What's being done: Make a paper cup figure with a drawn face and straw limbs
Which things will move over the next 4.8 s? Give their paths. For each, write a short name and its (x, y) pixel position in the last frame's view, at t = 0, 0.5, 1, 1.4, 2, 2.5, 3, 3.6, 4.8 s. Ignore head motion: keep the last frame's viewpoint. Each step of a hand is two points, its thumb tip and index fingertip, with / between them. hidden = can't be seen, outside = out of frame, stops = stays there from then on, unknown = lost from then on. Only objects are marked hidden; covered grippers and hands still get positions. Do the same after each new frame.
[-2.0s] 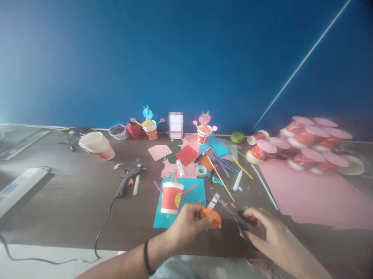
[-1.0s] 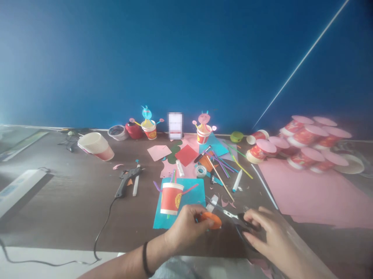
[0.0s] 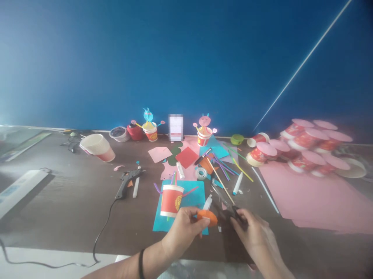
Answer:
orange paper circle face: (207, 218) (203, 221) (202, 222) (202, 222) (203, 224) (204, 225) (205, 230) (205, 231) (207, 227)
large thin tape ring: (207, 203) (203, 206) (202, 208) (202, 208) hidden hidden hidden hidden (197, 243)
left hand: (210, 218)/(210, 223) (206, 218)/(207, 225) (204, 222)/(207, 227) (203, 222)/(207, 227) (208, 220)/(205, 229) (205, 224)/(204, 234) (205, 229)/(202, 238) (206, 223)/(208, 236) (209, 220)/(209, 236)
right hand: (234, 217)/(236, 215) (241, 214)/(242, 210) (213, 195)/(212, 196) (213, 195)/(212, 198) (208, 213)/(210, 219) (208, 211)/(210, 217) (210, 215)/(210, 220) (210, 217)/(210, 224) (211, 209)/(211, 215)

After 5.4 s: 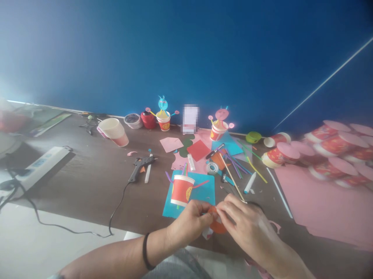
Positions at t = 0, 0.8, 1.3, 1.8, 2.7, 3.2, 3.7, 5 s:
orange paper circle face: (217, 221) (217, 219) (216, 218) (214, 220) (223, 232) stops
black-handled scissors: (251, 205) (251, 205) (251, 205) (251, 205) (251, 205) (251, 205) (249, 206) (247, 230)
large thin tape ring: (207, 233) hidden hidden hidden (210, 205) (213, 209) (213, 208) (213, 205)
left hand: (220, 212)/(218, 226) (216, 216)/(218, 228) (217, 213)/(221, 223) (224, 227)/(223, 232) (220, 233)/(229, 236) (222, 239)/(231, 247) (219, 235)/(228, 239) (220, 232)/(231, 237)
right hand: (223, 210)/(222, 218) (225, 208)/(223, 215) (225, 213)/(217, 208) (222, 215)/(224, 220) (239, 216)/(235, 206) (230, 221)/(227, 223) (250, 214)/(250, 206) (259, 240)/(253, 227)

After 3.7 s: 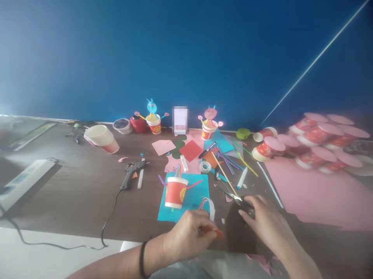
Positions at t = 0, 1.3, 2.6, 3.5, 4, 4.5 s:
orange paper circle face: (217, 232) (216, 230) (216, 228) (224, 232) (228, 234) (227, 242)
black-handled scissors: (241, 202) (238, 226) (240, 215) (229, 206) (222, 207) (214, 204)
large thin tape ring: (207, 208) (206, 205) (207, 204) (174, 166) (160, 150) (160, 150)
left hand: (213, 234)/(222, 237) (213, 231)/(224, 235) (212, 230)/(220, 232) (171, 151)/(172, 153) (226, 235)/(233, 236) (227, 243)/(231, 245)
right hand: (243, 210)/(243, 202) (253, 234)/(246, 222) (246, 220)/(249, 220) (237, 211)/(235, 209) (233, 214)/(230, 207) (231, 204)/(229, 203)

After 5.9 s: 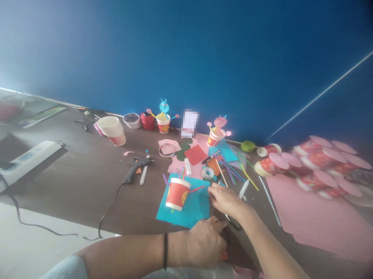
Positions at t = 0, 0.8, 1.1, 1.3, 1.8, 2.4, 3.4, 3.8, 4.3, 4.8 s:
orange paper circle face: (224, 254) (213, 212) (212, 214) (212, 213) (212, 213) (219, 209) (208, 208) (201, 204) stops
red paper cup with straw limbs: (178, 194) (178, 194) (178, 194) (178, 194) (178, 194) (178, 194) (178, 194) (178, 194) (177, 195) (164, 185)
left hand: (228, 258)/(222, 253) (217, 209)/(217, 212) (218, 209)/(217, 215) (219, 209)/(218, 215) (220, 207)/(217, 215) (212, 229)/(217, 208) (191, 236)/(189, 242) (162, 200)/(160, 211) (166, 195)/(166, 192) (156, 192)/(155, 185)
right hand: (216, 197)/(213, 199) (223, 209)/(224, 213) (221, 209)/(221, 212) (221, 209)/(221, 211) (221, 210)/(221, 209) (225, 204)/(228, 214) (212, 206)/(214, 218) (213, 206)/(212, 202) (185, 213)/(186, 202) (167, 208)/(169, 191)

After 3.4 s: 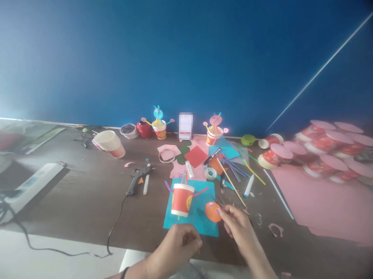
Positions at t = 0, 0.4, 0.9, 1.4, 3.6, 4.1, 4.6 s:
orange paper circle face: (213, 212) (205, 209) stops
black-handled scissors: (228, 208) (228, 208) (228, 208) (228, 208) (234, 212) (236, 216) (238, 214)
red paper cup with straw limbs: (182, 199) (182, 199) (181, 201) (167, 193) (178, 158) stops
left hand: (200, 243)/(198, 249) (166, 209)/(165, 220) (170, 203)/(170, 199) (160, 201)/(158, 193) unknown
right hand: (219, 209)/(222, 221) (220, 208)/(219, 204) (192, 219)/(191, 207) (172, 216)/(172, 198) (236, 229)/(236, 219) (242, 230)/(237, 220) (246, 227)/(243, 220)

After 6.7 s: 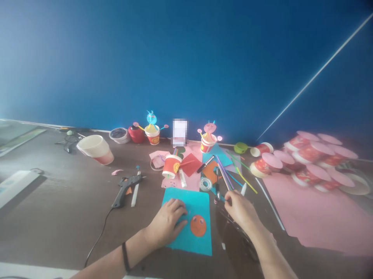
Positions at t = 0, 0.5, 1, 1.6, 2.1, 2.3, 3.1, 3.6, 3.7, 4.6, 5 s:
small white tape roll: (205, 184) (205, 184) (201, 183) (195, 178) stops
teal paper strip: (219, 195) (219, 195) (219, 195) (219, 195) (219, 195) (216, 180) (216, 199) (208, 201) (202, 202) (197, 199) (197, 197)
pale orange straw: (224, 181) (224, 179) (234, 199) (231, 180) (232, 174) (232, 174) hidden hidden hidden hidden hidden
bunch of purple and blue straws: (226, 174) (224, 174) (229, 164) (232, 169) (240, 180) stops
orange paper square: (210, 172) (210, 172) (220, 169) stops
left hand: (185, 219)/(187, 216) (199, 206)/(203, 196) (198, 187)/(198, 184) (195, 187)/(194, 187) (209, 178)/(208, 177) (202, 172)/(200, 174) (207, 218)/(204, 219) (207, 215)/(202, 220) (204, 212)/(200, 217) (199, 214)/(197, 223) (198, 214)/(197, 223)
right hand: (229, 201)/(227, 202) (228, 201)/(228, 203) (227, 178)/(219, 174) (228, 188)/(222, 180) (233, 196)/(221, 188) (237, 193)/(227, 185) (216, 197)/(218, 208) (210, 202)/(212, 214) (209, 206)/(209, 217) (205, 228)/(201, 230) (204, 224)/(200, 227)

